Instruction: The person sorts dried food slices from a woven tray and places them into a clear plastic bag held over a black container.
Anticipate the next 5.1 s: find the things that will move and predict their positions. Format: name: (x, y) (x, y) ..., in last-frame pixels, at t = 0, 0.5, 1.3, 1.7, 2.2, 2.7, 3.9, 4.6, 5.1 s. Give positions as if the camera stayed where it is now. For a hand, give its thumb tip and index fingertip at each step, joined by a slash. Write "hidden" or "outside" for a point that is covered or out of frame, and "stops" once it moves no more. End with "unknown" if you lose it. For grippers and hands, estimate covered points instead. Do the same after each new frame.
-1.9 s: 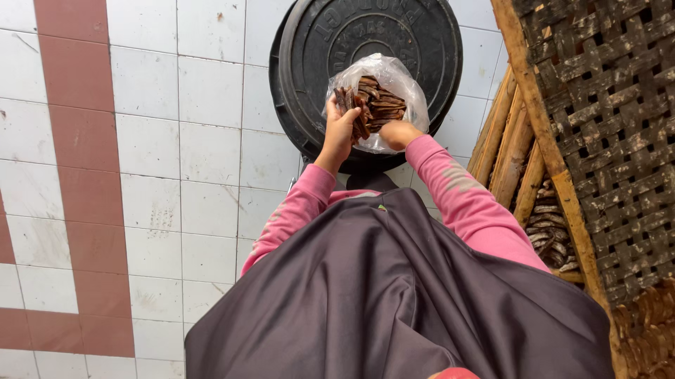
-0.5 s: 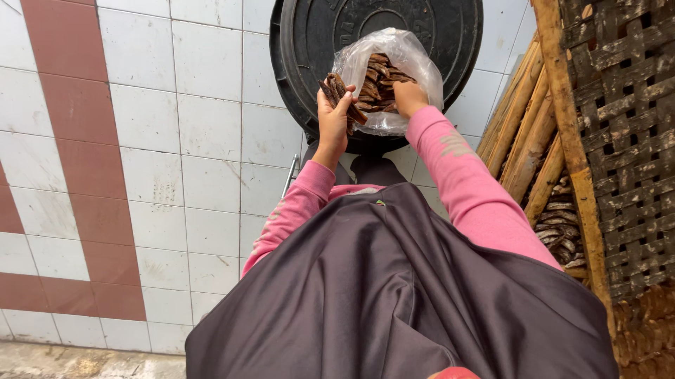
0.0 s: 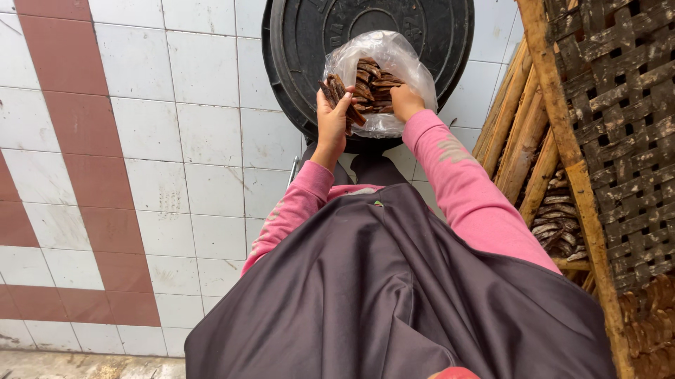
left hand: (347, 94)/(338, 81) (351, 95)/(341, 81) (360, 100)/(349, 81) (362, 99)/(350, 80) (361, 101)/(350, 82) (362, 100)/(352, 83) (357, 106)/(339, 86) stops
right hand: (399, 104)/(395, 97) (397, 104)/(395, 99) (409, 112)/(409, 107) (391, 113)/(388, 109) (407, 111)/(402, 108) (397, 114)/(396, 111) (387, 107)/(385, 104) (375, 104)/(375, 99) (385, 103)/(381, 95)

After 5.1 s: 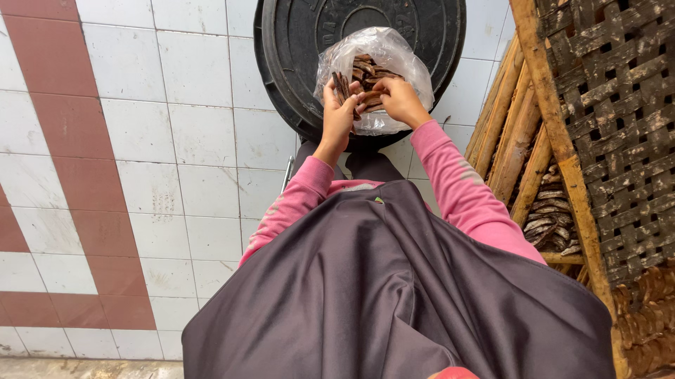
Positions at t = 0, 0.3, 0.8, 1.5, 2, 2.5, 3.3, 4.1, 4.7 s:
left hand: (354, 98)/(340, 77) (354, 97)/(340, 76) (360, 99)/(344, 72) (348, 99)/(333, 79) (345, 103)/(330, 82) (360, 103)/(342, 79) (352, 103)/(333, 81) (347, 93)/(321, 76) (333, 79)/(333, 68)
right hand: (383, 95)/(378, 87) (387, 90)/(384, 83) (370, 88)/(370, 83) (381, 89)/(375, 87) (386, 86)/(382, 84) (364, 102)/(363, 89) (392, 72)/(390, 71) (385, 78)/(379, 75) (362, 106)/(359, 94)

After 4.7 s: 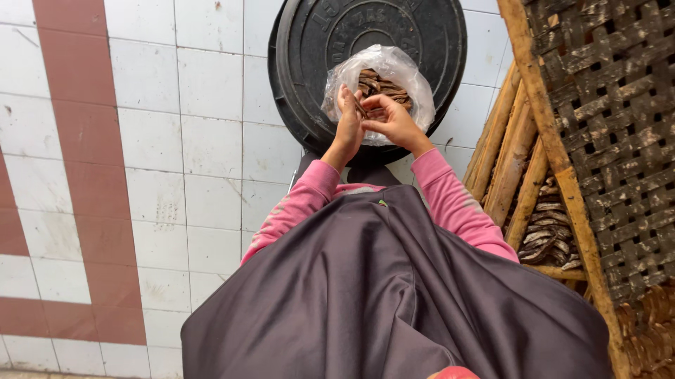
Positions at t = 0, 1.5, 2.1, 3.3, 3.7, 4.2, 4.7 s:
bunch of dried banana slices: hidden hidden (620, 263) (627, 233) (648, 245) (571, 185) (415, 123)
single dried banana slice: hidden hidden hidden (601, 277) (628, 288) (580, 214) (450, 136)
left hand: (344, 93)/(345, 85) (502, 171)/(513, 151) (582, 264)/(612, 262) (601, 232)/(641, 245) (624, 243)/(651, 222) (575, 193)/(579, 164) (431, 131)/(418, 108)
right hand: (370, 119)/(368, 108) (562, 212)/(566, 202) (571, 281)/(582, 275) (600, 281)/(607, 280) (633, 292)/(636, 286) (579, 211)/(587, 207) (437, 146)/(435, 133)

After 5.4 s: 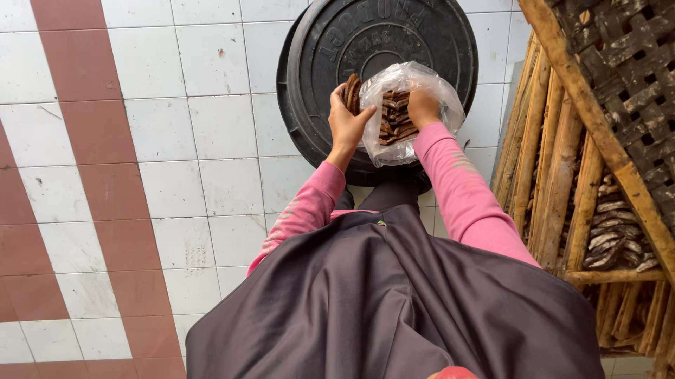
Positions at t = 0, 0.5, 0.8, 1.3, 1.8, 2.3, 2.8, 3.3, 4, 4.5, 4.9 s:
bunch of dried banana slices: (351, 93) (358, 89) (359, 86) (385, 101) (355, 94) (367, 101) (353, 87) (380, 104) (354, 65) (359, 70) (367, 98)
left hand: (375, 104)/(345, 82) (364, 101)/(350, 77) (367, 96)/(354, 74) (390, 110)/(382, 89) (357, 103)/(351, 85) (368, 116)/(367, 92) (358, 94)/(340, 70) (387, 114)/(373, 94) (367, 89)/(351, 49) (367, 83)/(352, 52) (366, 108)/(365, 90)
right hand: (411, 85)/(410, 80) (407, 87)/(410, 85) (410, 111)/(408, 106) (396, 109)/(395, 101) (397, 126)/(397, 119) (384, 81)/(385, 92) (397, 80)/(397, 71) (400, 105)/(393, 102) (388, 107)/(389, 102) (397, 90)/(400, 86) (389, 107)/(384, 102)

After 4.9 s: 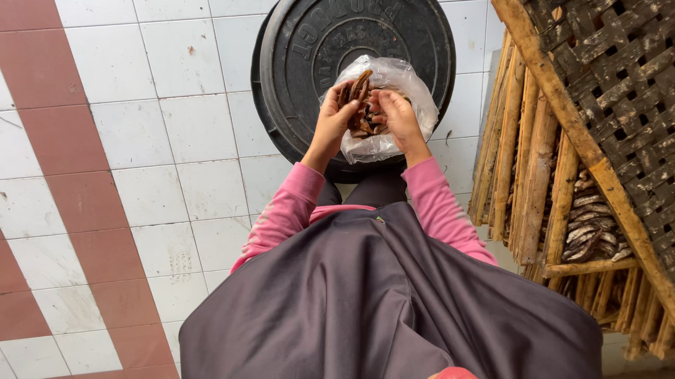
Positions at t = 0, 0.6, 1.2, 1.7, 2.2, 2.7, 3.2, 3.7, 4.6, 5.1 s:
bunch of dried banana slices: (355, 91) (338, 79) (335, 73) (329, 77) (377, 104) (323, 100) (323, 107) (340, 103) hidden hidden
left hand: (355, 101)/(353, 82) (350, 90)/(331, 64) (350, 88)/(327, 60) (329, 87)/(325, 68) (380, 118)/(374, 91) (331, 102)/(317, 80) (330, 107)/(318, 84) (344, 110)/(337, 82) (354, 137)/(307, 99) (383, 113)/(389, 90)
right hand: (378, 99)/(373, 93) (377, 103)/(370, 98) (362, 84)/(365, 80) (364, 87)/(365, 83) (385, 100)/(381, 96) (362, 123)/(359, 119) (357, 120)/(358, 126) (360, 109)/(353, 103) (359, 131)/(352, 127) (359, 103)/(356, 88)

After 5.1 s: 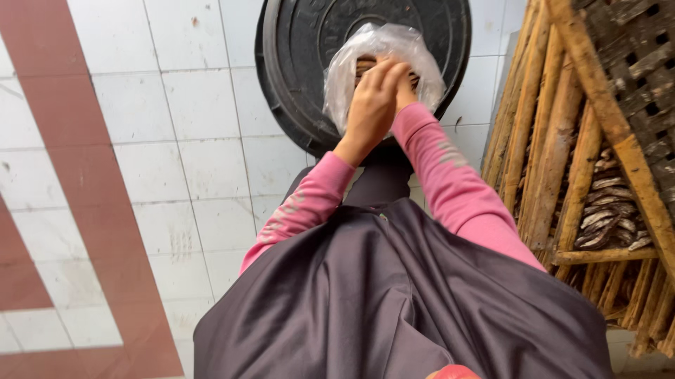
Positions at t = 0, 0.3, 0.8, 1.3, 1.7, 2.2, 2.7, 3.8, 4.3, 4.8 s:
clear plastic bag: (384, 76) (381, 76) (386, 85) (376, 92) (387, 91) (383, 94) (390, 92) (389, 84) (392, 76) (383, 69)
left hand: (394, 92)/(401, 66) (440, 68)/(447, 65) (439, 83)/(439, 82) (425, 124)/(443, 106) (349, 96)/(328, 65) (363, 113)/(358, 82) (365, 102)/(354, 63) (361, 110)/(319, 79) (378, 81)/(398, 40) (399, 53)/(391, 41)
right hand: (369, 82)/(366, 66) (375, 82)/(377, 65) (381, 76)/(389, 60) (373, 81)/(387, 65) (362, 75)/(377, 61) (342, 80)/(358, 59) (348, 77)/(365, 59) (393, 99)/(401, 68) (418, 94)/(411, 44) (440, 41)/(445, 36)

